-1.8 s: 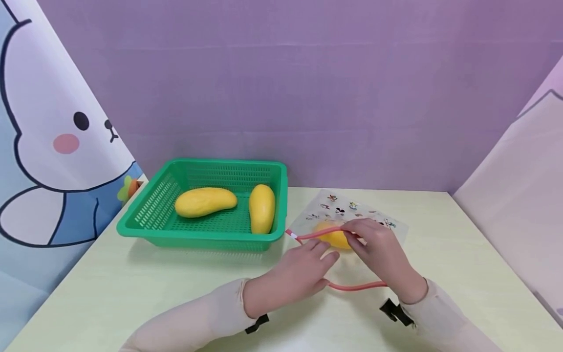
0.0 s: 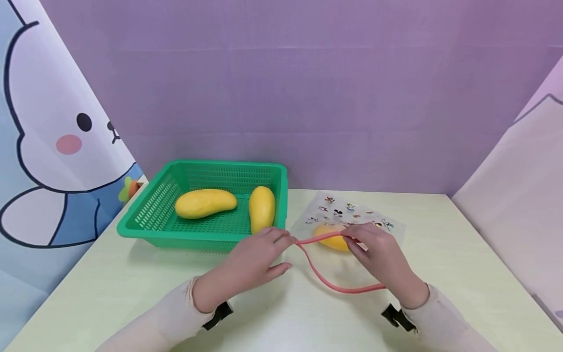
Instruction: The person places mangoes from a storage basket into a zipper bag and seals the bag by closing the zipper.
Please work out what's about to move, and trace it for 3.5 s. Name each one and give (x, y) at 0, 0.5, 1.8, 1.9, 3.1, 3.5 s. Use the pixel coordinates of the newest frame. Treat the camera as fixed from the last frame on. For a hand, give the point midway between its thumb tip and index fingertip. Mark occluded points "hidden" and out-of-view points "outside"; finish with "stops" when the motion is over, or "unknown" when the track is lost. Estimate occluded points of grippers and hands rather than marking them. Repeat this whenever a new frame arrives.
left hand: (292, 254) (280, 246) (254, 229) (253, 228) (233, 211) (230, 199)

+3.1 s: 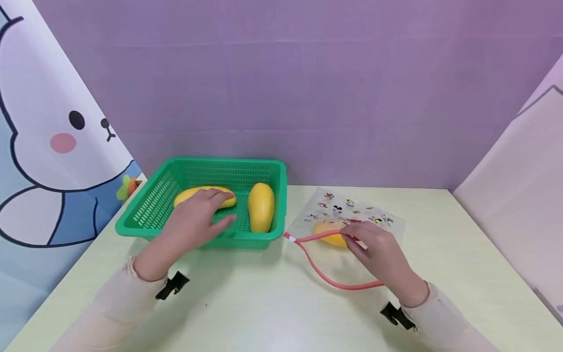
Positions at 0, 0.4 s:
left hand: (232, 209) (228, 197)

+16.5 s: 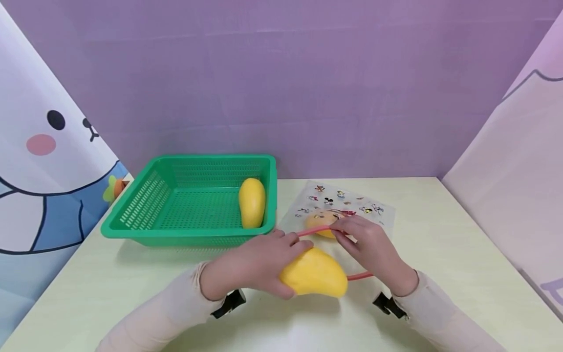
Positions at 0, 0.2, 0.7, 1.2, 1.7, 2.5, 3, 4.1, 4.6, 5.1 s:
yellow mango: (313, 272) (315, 273) (321, 269) (327, 268) (333, 266) (338, 262) (339, 258) (337, 252) stops
left hand: (300, 269) (303, 270) (308, 269) (314, 269) (320, 271) (329, 266) (332, 261) (332, 255) stops

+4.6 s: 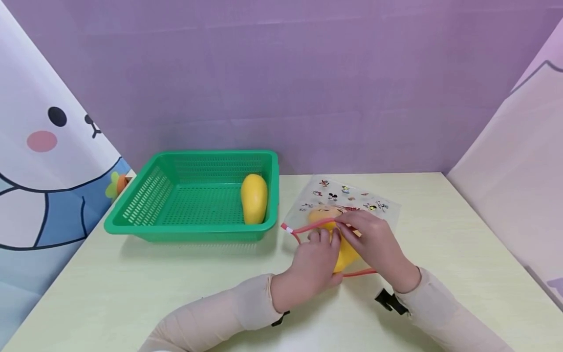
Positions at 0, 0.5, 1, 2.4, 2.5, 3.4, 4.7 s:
yellow mango: (343, 250) (344, 248) (344, 247) (347, 243) (347, 243) (348, 240) (348, 232)
left hand: (338, 253) (340, 251) (342, 247) (345, 247) (346, 247) (346, 243) (345, 236)

